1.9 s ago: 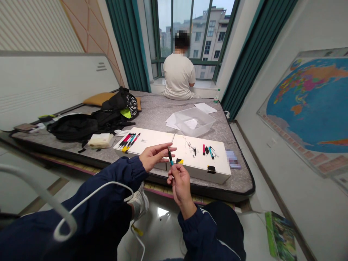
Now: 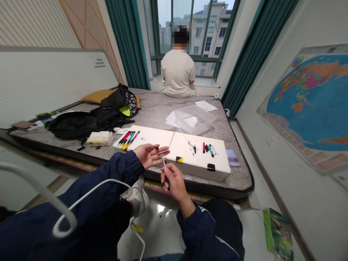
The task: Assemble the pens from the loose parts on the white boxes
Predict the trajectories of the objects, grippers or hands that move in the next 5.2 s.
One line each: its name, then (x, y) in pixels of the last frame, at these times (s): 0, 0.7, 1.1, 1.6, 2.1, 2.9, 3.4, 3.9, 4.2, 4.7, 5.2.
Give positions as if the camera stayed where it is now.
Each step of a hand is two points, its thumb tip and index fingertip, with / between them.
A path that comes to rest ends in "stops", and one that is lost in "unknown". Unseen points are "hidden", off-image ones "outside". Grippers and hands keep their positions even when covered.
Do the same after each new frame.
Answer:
teal pen barrel: (167, 181) (170, 181) (171, 180) (173, 178) (172, 175) hidden hidden (187, 144) (183, 145) (182, 140) (172, 147)
thin white pen refill: (164, 162) (167, 161) (169, 159) (173, 158) (168, 159) (155, 143) (151, 142) (153, 142) (154, 143) (155, 141) (159, 145)
left hand: (158, 148)/(159, 146) (160, 150)/(161, 149) (158, 151)/(158, 149) (176, 157)/(176, 156) (169, 149)/(168, 153) (153, 133)/(155, 138) (149, 133)/(152, 137) (153, 135)/(155, 140) (154, 134)/(155, 140) (153, 132)/(156, 136) (162, 143)/(162, 143)
right hand: (166, 169)/(163, 171) (169, 168)/(166, 170) (172, 166)/(168, 169) (174, 166)/(170, 166) (173, 169)/(171, 167) (183, 149)/(181, 148) (190, 143)/(190, 143) (187, 145)/(187, 145) (183, 150)/(184, 148) (180, 143)/(180, 143) (166, 149)/(166, 149)

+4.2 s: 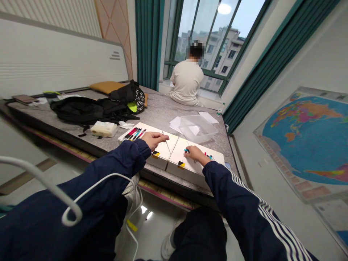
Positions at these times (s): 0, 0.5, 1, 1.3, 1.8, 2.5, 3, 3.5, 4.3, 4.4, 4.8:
teal pen barrel: (186, 151) (186, 145) (183, 151) (186, 151) (187, 164) (187, 168) (202, 189) (202, 181) (180, 170) stops
thin white pen refill: (166, 144) (167, 142) (171, 147) (168, 156) (171, 168) (172, 166) (171, 162) (173, 161) (176, 155) (177, 155) (180, 158)
left hand: (169, 136)/(166, 141) (168, 133)/(168, 138) (174, 145)/(173, 145) (175, 151)/(172, 153) (180, 162)/(175, 165) (183, 161)/(177, 164) (181, 156)/(177, 159) (182, 156)/(177, 160) (184, 158)/(182, 158) (184, 159)/(183, 159) (184, 162)/(182, 160)
right hand: (186, 155)/(186, 153) (185, 148)/(184, 148) (177, 151)/(176, 152) (181, 149)/(180, 148) (181, 161)/(180, 160) (201, 164)/(183, 160) (212, 182)/(191, 176) (212, 176)/(192, 171) (185, 163)/(178, 166) (186, 163)/(178, 165) (187, 163)/(178, 163)

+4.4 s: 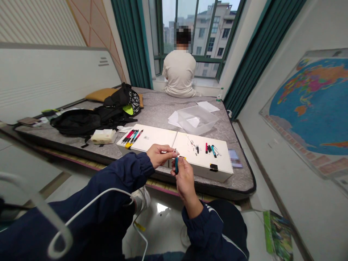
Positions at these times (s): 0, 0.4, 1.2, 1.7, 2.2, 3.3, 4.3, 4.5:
teal pen barrel: (177, 165) (176, 166) (169, 166) (169, 165) (171, 164) (172, 159) (164, 164) (164, 164)
thin white pen refill: (171, 151) (174, 153) (162, 144) (161, 143) (173, 148) (172, 148) (160, 154) (161, 154)
left hand: (178, 155)/(178, 155) (177, 158)/(177, 156) (164, 134)/(165, 135) (163, 133)/(163, 134) (176, 151)/(178, 151) (174, 152)/(178, 153) (154, 136)/(154, 133) (154, 136)/(156, 133)
right hand: (181, 158)/(174, 161) (181, 158)/(173, 159) (170, 162)/(166, 163) (171, 161)/(167, 163) (174, 159)/(169, 157) (173, 160)/(171, 161) (166, 164)/(164, 161) (165, 165)/(164, 161)

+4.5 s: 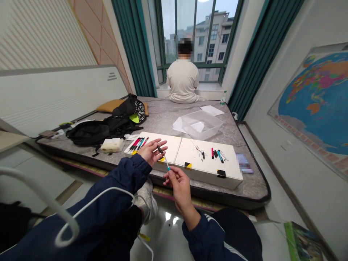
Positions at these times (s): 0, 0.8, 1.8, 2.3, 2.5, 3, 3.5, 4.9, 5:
teal pen barrel: (169, 171) (172, 168) (178, 166) stops
black pen grip section: (160, 149) (166, 150) (175, 161) (177, 159) (177, 157) (176, 157) (177, 159) stops
left hand: (159, 144)/(160, 141) (166, 144)/(166, 142) (178, 157)/(176, 155) (176, 155)/(177, 150) (176, 155)/(176, 150) (176, 154)/(175, 150) (176, 156)/(178, 153) (175, 157)/(174, 154) (175, 157)/(175, 155)
right hand: (170, 172)/(169, 168) (173, 169)/(172, 167) (178, 169)/(176, 166) unknown

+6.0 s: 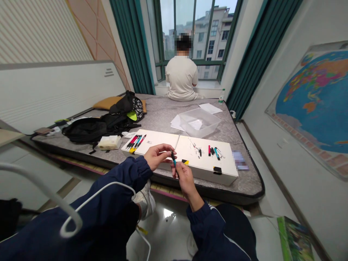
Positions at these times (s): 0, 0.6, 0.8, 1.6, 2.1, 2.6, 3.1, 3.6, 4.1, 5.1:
teal pen barrel: (175, 164) (177, 165) (184, 163) (206, 158) (176, 148) (175, 152) (177, 153) (177, 153) (181, 151) (183, 152)
black pen grip section: (173, 156) (175, 157) (179, 158) (180, 149) (181, 145) (180, 149) (182, 149) (183, 151) hidden hidden
left hand: (173, 153)/(173, 151) (173, 153)/(175, 151) (178, 155)/(179, 150) (203, 164)/(204, 161) (175, 155)/(177, 152) (173, 157)/(176, 153) (176, 159)/(178, 156) (175, 158)/(176, 156) (176, 156)/(178, 154) (180, 157)/(179, 154)
right hand: (177, 164)/(173, 166) (181, 166)/(174, 169) (186, 164)/(182, 164) (207, 146)/(207, 149) (199, 158)/(199, 157) (192, 152)/(191, 150) (186, 147)/(185, 146) (182, 151)/(181, 149) (188, 147)/(189, 152) (185, 148)/(188, 145)

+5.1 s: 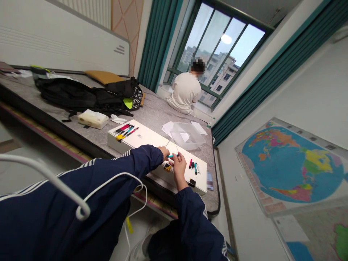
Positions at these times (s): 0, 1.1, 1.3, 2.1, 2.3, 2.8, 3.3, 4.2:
teal pen barrel: (171, 157) (167, 158) (166, 160) (146, 140) (136, 133) (139, 131) (143, 133) (139, 136)
black pen grip section: hidden hidden hidden (150, 139) (140, 132) (142, 130) (146, 134) (145, 135)
left hand: (168, 160)/(166, 158) (160, 161)/(161, 158) (160, 162)/(161, 159) (142, 142)/(141, 142) (131, 136)/(129, 135) (133, 132)/(132, 131) (144, 136)/(143, 133) (162, 155)/(161, 154)
right hand: (175, 154)/(177, 152) (174, 159)/(172, 166) (174, 159)/(172, 165) (178, 159)/(176, 165) (178, 159)/(175, 164) (177, 159)/(175, 166) (176, 159)/(174, 166) (183, 160)/(183, 165)

